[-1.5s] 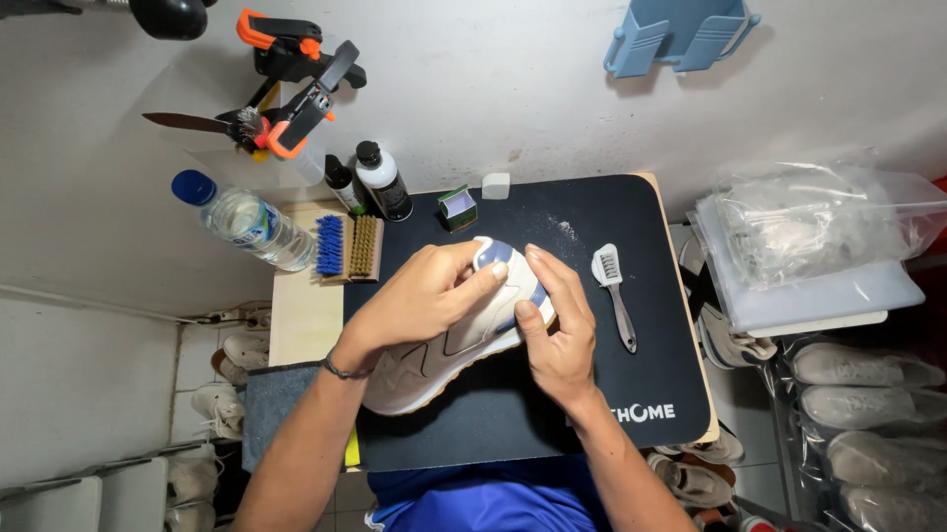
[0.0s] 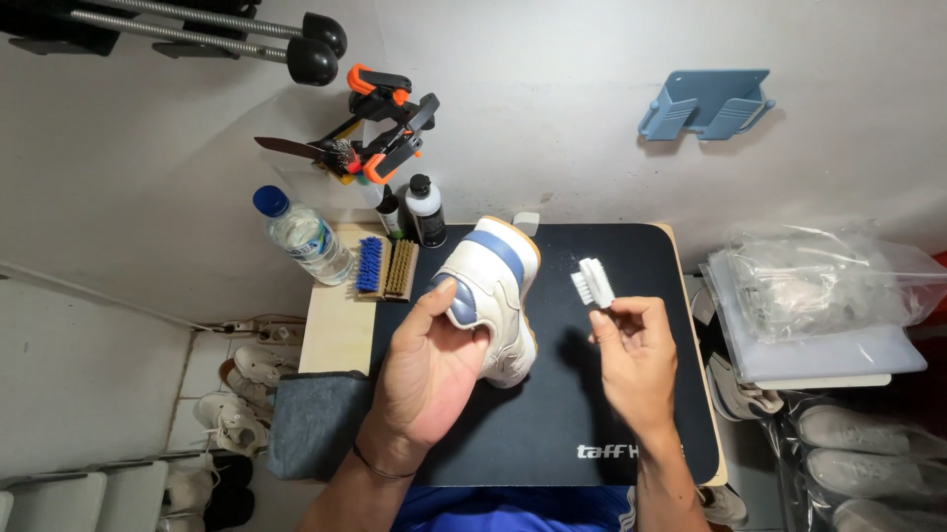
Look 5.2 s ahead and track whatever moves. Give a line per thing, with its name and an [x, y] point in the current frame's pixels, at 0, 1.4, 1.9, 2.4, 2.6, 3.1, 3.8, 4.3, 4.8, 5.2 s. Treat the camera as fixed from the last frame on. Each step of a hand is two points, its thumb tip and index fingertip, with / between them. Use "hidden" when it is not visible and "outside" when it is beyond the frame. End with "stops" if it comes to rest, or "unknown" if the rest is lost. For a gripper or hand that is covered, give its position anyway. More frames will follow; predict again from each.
cream and blue sneaker: [493, 303] [501, 318] [475, 331] [499, 333] [495, 334] [478, 350] [485, 344] stops
white suede brush with gray handle: [598, 296] [576, 270] [572, 278] [593, 296] [594, 298] [577, 342] [537, 362] [538, 362] [555, 358] [600, 337]
left hand: [451, 284]/[470, 265] [501, 304]/[495, 331] [539, 334]/[517, 335] [501, 379]/[510, 266] [504, 371]/[507, 271] [501, 366]/[484, 308] [491, 391]/[486, 299] stops
right hand: [597, 315]/[609, 311] [536, 308]/[571, 274] [568, 287]/[561, 287] [586, 301]/[582, 306] [592, 309]/[591, 312] [580, 359]/[588, 339] [532, 363]/[549, 354] [531, 363]/[548, 354] [553, 354]/[565, 345] [602, 330]/[614, 329]

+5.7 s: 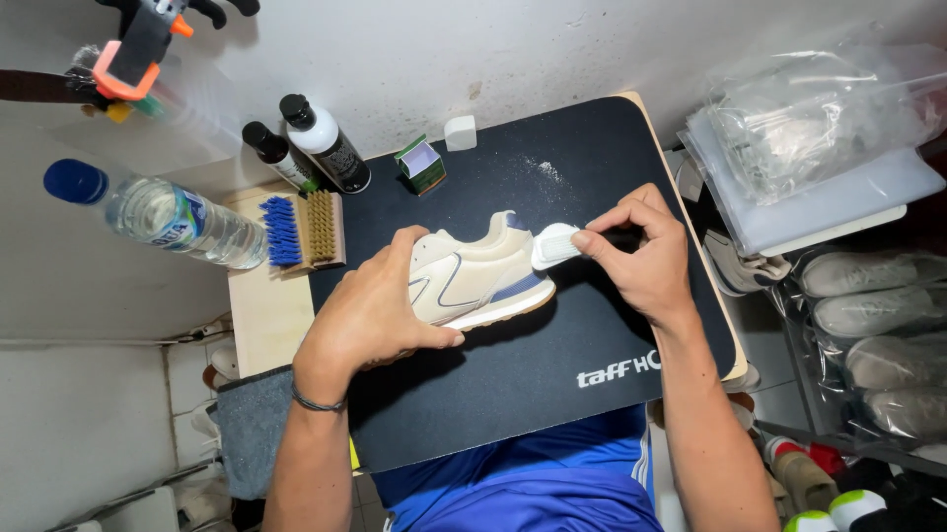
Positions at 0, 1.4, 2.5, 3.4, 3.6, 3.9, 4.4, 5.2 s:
white suede brush with gray handle: [571, 242] [523, 266] [569, 254] [569, 263] [514, 299] [565, 263] [562, 272] [528, 265]
left hand: [460, 344]/[426, 233] [460, 339]/[422, 235] [460, 341]/[424, 236] [464, 330]/[478, 246] stops
right hand: [573, 237]/[591, 230] [523, 256]/[545, 242] [587, 261]/[590, 259] [583, 279]/[580, 267] [538, 313]/[535, 300] [582, 278]/[579, 265] [581, 266]/[575, 262] [531, 249]/[543, 243]

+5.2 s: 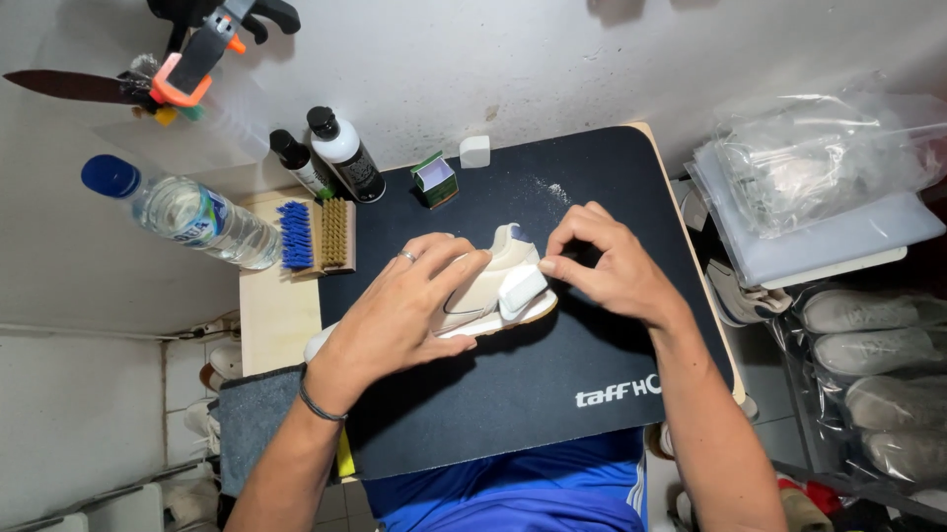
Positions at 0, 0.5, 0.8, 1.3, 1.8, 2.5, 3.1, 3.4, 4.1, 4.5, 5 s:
white suede brush with gray handle: [534, 281] [538, 277] [555, 265] [553, 271] [553, 277] [508, 311] [542, 281] [546, 281] [546, 287] [526, 294] [537, 284]
right hand: [538, 265]/[550, 260] [543, 261]/[554, 259] [561, 248]/[570, 244] [558, 257]/[570, 257] [562, 261]/[572, 264] [510, 292]/[525, 291] [550, 262]/[564, 264] [560, 267]/[570, 270] [553, 268]/[560, 269] [532, 274]/[544, 275] [545, 265]/[555, 264]

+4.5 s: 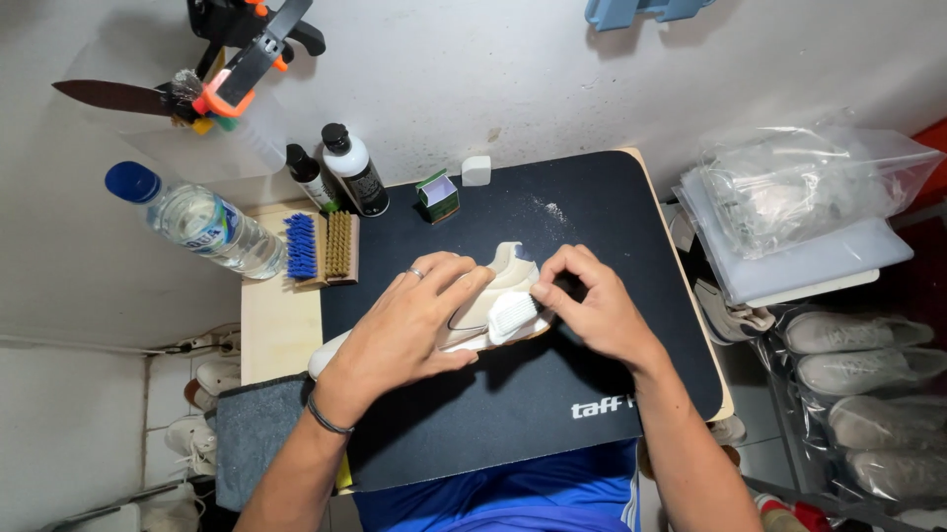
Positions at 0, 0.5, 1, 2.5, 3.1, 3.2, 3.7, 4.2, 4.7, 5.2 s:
white suede brush with gray handle: [525, 306] [536, 297] [529, 305] [520, 310] [532, 303] [561, 285] [559, 281] [541, 291] [544, 284] [547, 276]
right hand: [531, 287]/[542, 288] [544, 278]/[553, 278] [534, 287]/[546, 286] [529, 290]/[545, 292] [538, 285]/[552, 287] [567, 272]/[578, 270] [569, 267]/[580, 267] [551, 273]/[566, 278] [555, 267]/[572, 277] [564, 263]/[579, 276]

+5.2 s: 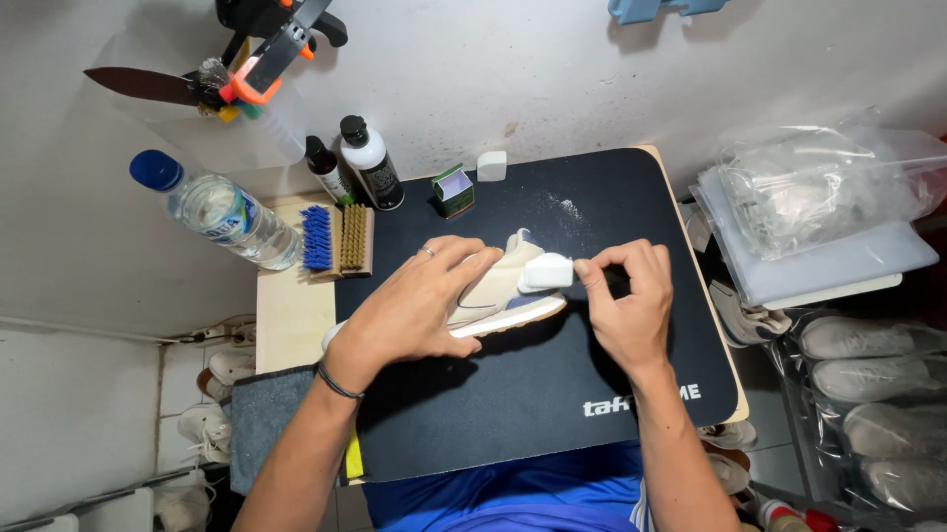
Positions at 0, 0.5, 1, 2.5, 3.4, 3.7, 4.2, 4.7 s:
white suede brush with gray handle: [562, 272] [560, 271] [573, 259] [596, 258] [572, 277] [533, 298] [521, 309] [514, 320]
right hand: [580, 259]/[595, 273] [580, 262]/[593, 277] [592, 253]/[604, 266] [610, 245]/[618, 249] [581, 262]/[588, 262] [541, 275]/[554, 275] [530, 286]/[544, 289] [519, 300]/[537, 308]

